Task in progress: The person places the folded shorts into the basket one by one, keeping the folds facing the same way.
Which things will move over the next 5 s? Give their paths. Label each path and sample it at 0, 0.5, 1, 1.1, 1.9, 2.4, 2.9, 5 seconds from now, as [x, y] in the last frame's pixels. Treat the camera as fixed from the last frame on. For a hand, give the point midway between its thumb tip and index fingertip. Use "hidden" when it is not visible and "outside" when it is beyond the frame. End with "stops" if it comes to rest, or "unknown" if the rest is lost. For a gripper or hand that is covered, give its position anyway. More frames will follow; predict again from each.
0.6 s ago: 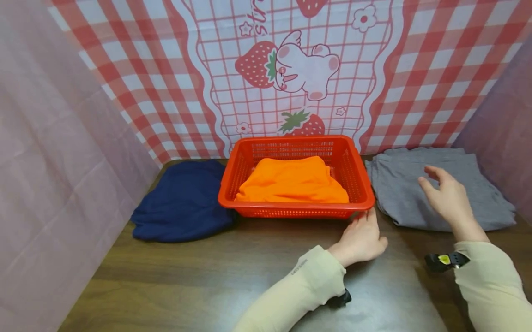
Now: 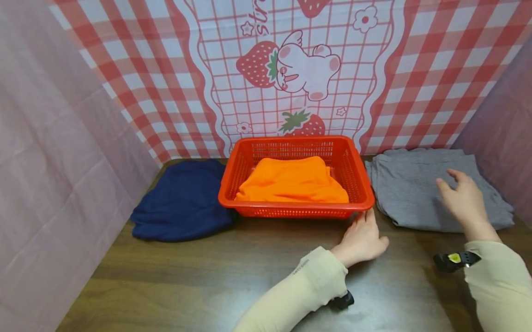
folded gray shorts: [437, 187] [437, 187] [437, 187] [437, 187] [437, 187] [437, 187] [433, 189] [435, 205]
left hand: [383, 220] [382, 217] [381, 217] [382, 216] [390, 211] [392, 211] [395, 209] [396, 216]
right hand: [448, 172] [453, 174] [452, 176] [454, 176] [477, 184] [478, 185] [480, 190] unknown

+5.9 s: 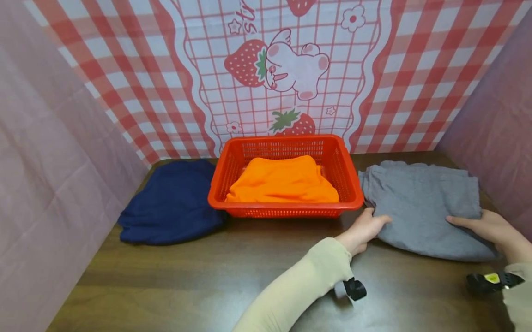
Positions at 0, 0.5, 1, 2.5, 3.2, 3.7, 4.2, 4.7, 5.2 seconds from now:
folded gray shorts: [425, 208] [425, 213] [425, 215] [425, 219] [428, 221] [428, 223] [428, 221] [430, 220] [431, 217]
left hand: [387, 214] [391, 214] [387, 211] [386, 219] [399, 220] [402, 220] stops

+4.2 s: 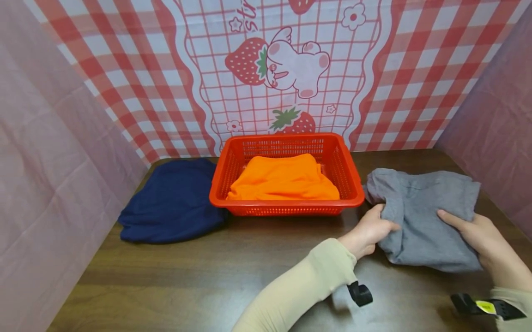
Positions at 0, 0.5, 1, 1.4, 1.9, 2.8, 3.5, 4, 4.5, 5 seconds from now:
folded gray shorts: [427, 219] [429, 217] [430, 214] [433, 212] [441, 209] [432, 204] [422, 193] [413, 186] [398, 176] [385, 169]
left hand: [401, 216] [403, 215] [403, 215] [406, 215] [411, 212] [407, 215] [398, 205] [389, 196] [373, 184] [361, 175]
right hand: [451, 211] [450, 209] [448, 206] [450, 202] [452, 202] [441, 195] [431, 188] [424, 180] [409, 172] [396, 165]

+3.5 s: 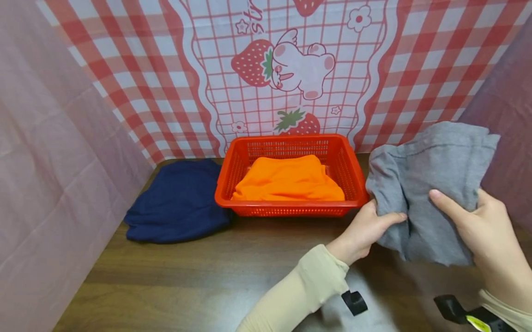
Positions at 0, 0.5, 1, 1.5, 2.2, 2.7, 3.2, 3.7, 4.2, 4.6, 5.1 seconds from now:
folded gray shorts: [429, 195] [420, 187] [405, 177] [391, 170] [377, 161] [363, 159] [347, 158] [337, 159] [327, 157] [317, 157] [309, 156]
left hand: [404, 206] [395, 197] [379, 185] [367, 176] [355, 170] [344, 170] [330, 168] [319, 168] [310, 166] [298, 162] [288, 159]
right hand: [438, 189] [431, 181] [416, 173] [403, 166] [387, 158] [373, 155] [359, 154] [349, 153] [344, 151] [336, 149] [331, 147]

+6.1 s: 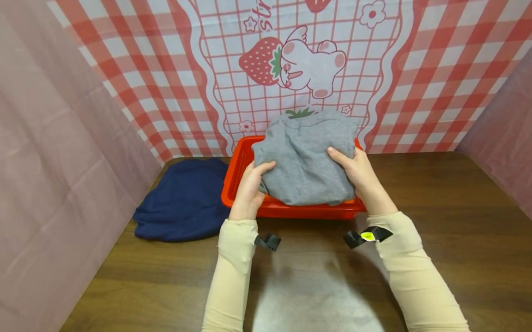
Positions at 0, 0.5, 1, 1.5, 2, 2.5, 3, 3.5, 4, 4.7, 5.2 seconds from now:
folded gray shorts: [306, 158] [302, 159] [301, 162] [298, 159] [296, 159] [297, 165] [298, 168] [298, 169] [300, 169] [297, 164] [301, 171]
left hand: [280, 157] [275, 157] [274, 157] [273, 153] [271, 154] [270, 161] [270, 165] [265, 173] [266, 169] [266, 160] [263, 173]
right hand: [333, 147] [331, 148] [331, 150] [328, 148] [323, 149] [325, 157] [327, 161] [328, 165] [328, 162] [326, 153] [333, 165]

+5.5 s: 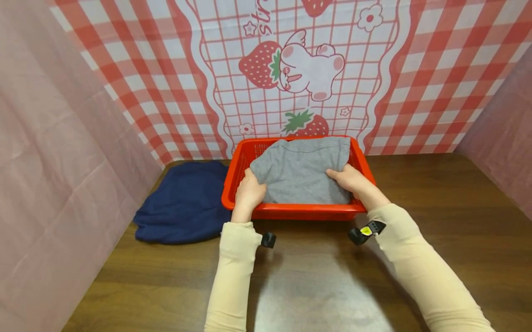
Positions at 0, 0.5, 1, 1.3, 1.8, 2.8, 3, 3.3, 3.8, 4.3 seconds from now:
left hand: [262, 176] [261, 177] [261, 173] [276, 173] [284, 179] [285, 185] [285, 184] [281, 189] [284, 190] [286, 190]
right hand: [336, 170] [347, 166] [345, 158] [326, 166] [323, 169] [325, 180] [327, 183] stops

